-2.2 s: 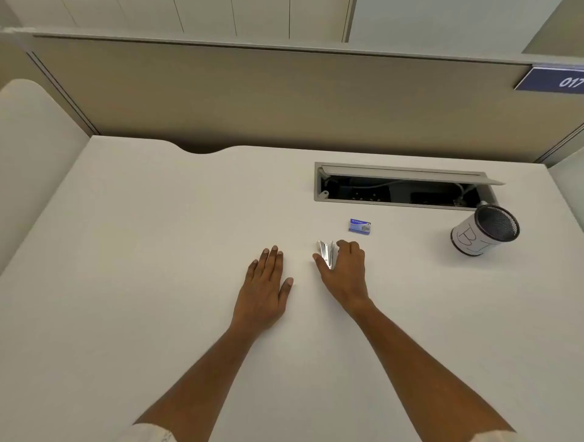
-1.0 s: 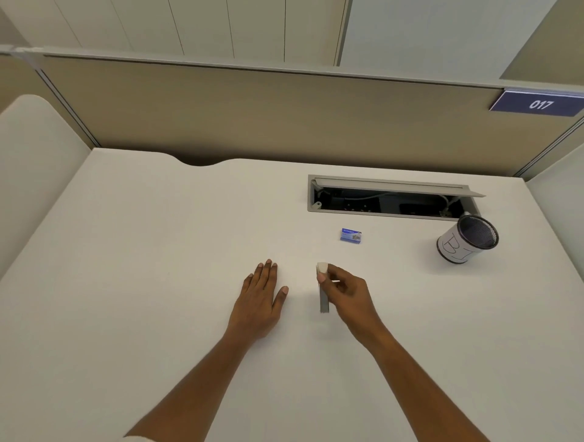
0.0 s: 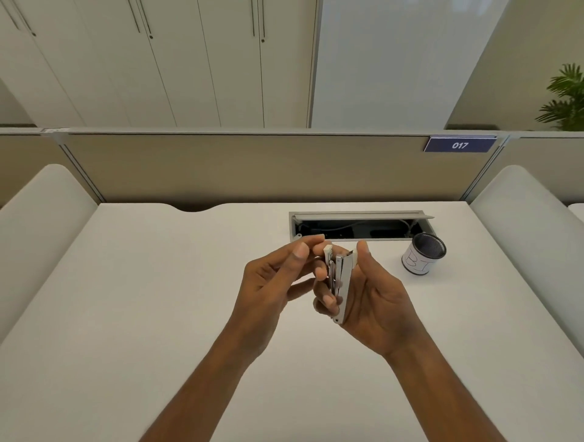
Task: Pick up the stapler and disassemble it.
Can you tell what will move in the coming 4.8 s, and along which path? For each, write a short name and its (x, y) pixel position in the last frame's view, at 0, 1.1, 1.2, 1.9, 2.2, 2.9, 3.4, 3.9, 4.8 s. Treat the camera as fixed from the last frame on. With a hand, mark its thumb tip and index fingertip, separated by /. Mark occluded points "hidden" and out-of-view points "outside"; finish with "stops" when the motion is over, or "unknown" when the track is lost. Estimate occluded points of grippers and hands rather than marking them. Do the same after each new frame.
silver and white stapler: (339, 283) (319, 297) (319, 297) (321, 296) (322, 297) (323, 299) (323, 291) (319, 296) (312, 303)
left hand: (303, 247)/(323, 237) (296, 271)/(308, 259) (295, 271)/(308, 259) (298, 270)/(310, 258) (298, 270)/(311, 257) (298, 273)/(312, 262) (287, 264)/(305, 258) (305, 276)/(308, 263) (295, 281)/(303, 270)
right hand: (352, 243)/(307, 255) (318, 256)/(293, 274) (316, 258)/(294, 274) (320, 257)/(296, 273) (320, 257)/(296, 273) (321, 261)/(296, 277) (326, 254)/(293, 270) (327, 255)/(293, 270) (316, 287)/(306, 272)

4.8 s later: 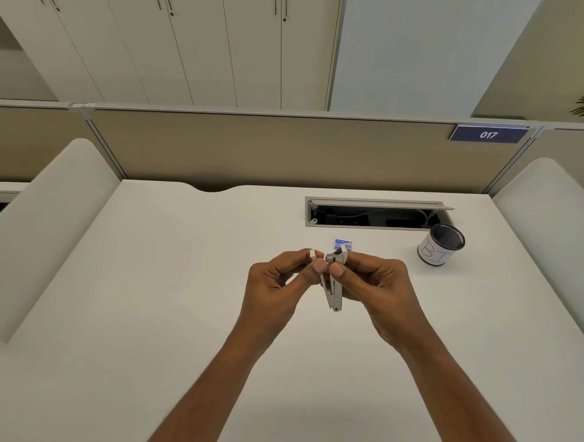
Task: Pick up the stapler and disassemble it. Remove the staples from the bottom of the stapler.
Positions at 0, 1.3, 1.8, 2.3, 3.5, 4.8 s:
silver and white stapler: (332, 281) (324, 266) (318, 274) (310, 291) (320, 320) (297, 297)
left hand: (318, 258)/(325, 249) (274, 255)/(281, 246) (279, 265)/(285, 252) (277, 265)/(286, 255) (286, 267)/(295, 259) (273, 262)/(285, 254)
right hand: (337, 267)/(327, 251) (365, 268)/(356, 256) (349, 293)/(346, 278) (325, 281)/(323, 274) (290, 274)/(279, 268) (304, 286)/(301, 282)

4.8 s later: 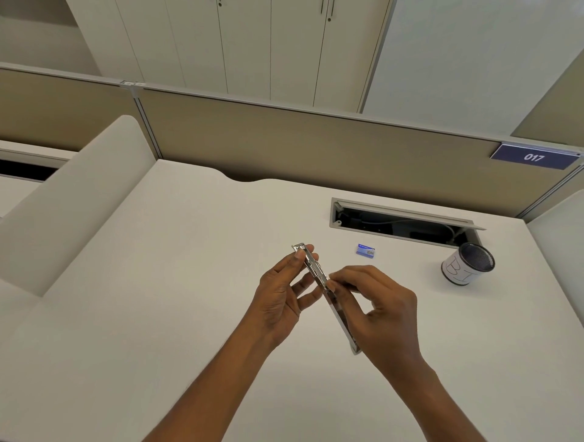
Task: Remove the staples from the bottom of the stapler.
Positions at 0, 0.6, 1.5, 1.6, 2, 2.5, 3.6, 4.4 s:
silver and white stapler: (328, 293) (343, 315) (339, 321) (339, 322) (343, 321) (340, 320) (321, 327) (322, 332)
left hand: (307, 256)/(318, 250) (328, 265)/(341, 265) (325, 270)/(336, 268) (324, 272)/(335, 268) (328, 271)/(339, 269) (326, 271)/(334, 266) (350, 289)/(337, 295) (349, 293)/(340, 294)
right hand: (336, 283)/(335, 279) (331, 246)/(334, 244) (327, 273)/(329, 269) (326, 275)/(330, 270) (327, 258)/(328, 257) (323, 271)/(326, 267) (344, 277)/(319, 278) (332, 290)/(325, 284)

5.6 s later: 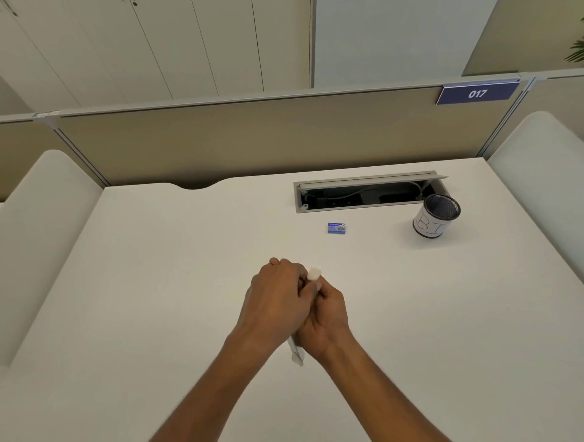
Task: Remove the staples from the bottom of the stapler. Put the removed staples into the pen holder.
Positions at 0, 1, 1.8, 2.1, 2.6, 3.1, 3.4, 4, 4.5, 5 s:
silver and white stapler: (296, 346) (299, 343) (292, 305) (299, 302) (300, 294) (309, 288) (320, 282) (338, 279) (333, 278) (327, 276)
small clump of loose staples: hidden hidden (323, 306) (332, 299) (340, 287) hidden hidden hidden hidden hidden
left hand: (318, 275)/(311, 283) (327, 279)/(321, 289) (292, 257)/(303, 258) (297, 255)/(309, 255) (296, 246)/(307, 247) (303, 244)/(314, 245) (315, 240)/(325, 242) (329, 243)/(339, 244) (313, 253)/(322, 250) (306, 252)/(315, 246)
right hand: (304, 275)/(280, 271) (310, 280)/(292, 271) (318, 274)/(294, 269) (319, 277)/(301, 264) (325, 271)/(309, 249) (344, 266)/(342, 264) (388, 273)/(383, 271) (457, 186)/(450, 183) (447, 195)/(450, 196) (447, 197)/(442, 199)

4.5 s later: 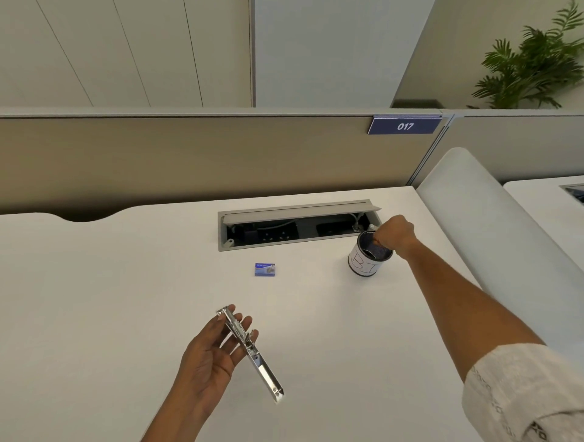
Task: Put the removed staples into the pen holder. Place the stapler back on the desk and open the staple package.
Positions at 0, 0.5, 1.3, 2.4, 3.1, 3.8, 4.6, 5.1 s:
silver and white stapler: (251, 351) (241, 342) (219, 346) (132, 373) (145, 371) (152, 364) (182, 319) (182, 319)
left hand: (227, 318)/(238, 313) (217, 317)/(229, 309) (214, 309)/(224, 302) (176, 331)/(168, 315) (174, 352)/(179, 339) (173, 350)/(177, 340) (225, 284)/(216, 276) (250, 275)/(245, 268)
right hand: (379, 234)/(383, 235) (380, 236)/(375, 237) (377, 234)/(367, 226) (238, 328)/(233, 319) (240, 335)/(230, 329) (248, 336)/(246, 325) (267, 292)/(275, 279) (275, 280)/(283, 265)

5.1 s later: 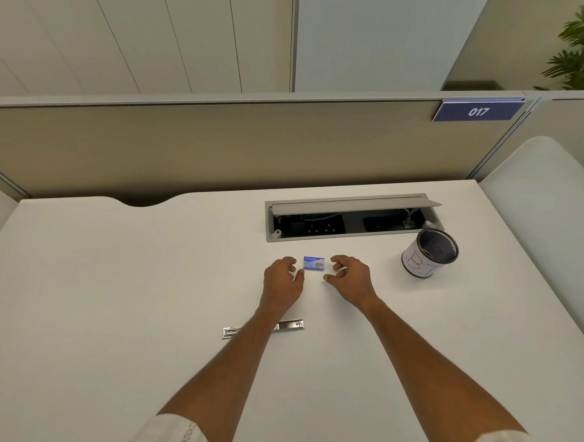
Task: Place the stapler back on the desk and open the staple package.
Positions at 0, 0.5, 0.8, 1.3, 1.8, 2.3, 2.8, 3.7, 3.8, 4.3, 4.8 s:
small blue staple box: (314, 263) (317, 264) (315, 270) (318, 291) (320, 292) (315, 292) (309, 292) stops
left hand: (301, 269)/(294, 261) (301, 264)/(303, 262) (300, 270)/(305, 273) (312, 289)/(308, 294) (317, 291)/(310, 294) (307, 292)/(302, 293) (300, 292)/(292, 294) stops
right hand: (326, 276)/(333, 260) (324, 271)/(327, 258) (328, 277)/(326, 265) (332, 300)/(329, 285) (332, 302)/(330, 285) (329, 301)/(328, 287) (331, 300)/(327, 287) (337, 290)/(330, 286) (337, 293)/(331, 289) (328, 290)/(328, 294) (327, 282)/(329, 282)

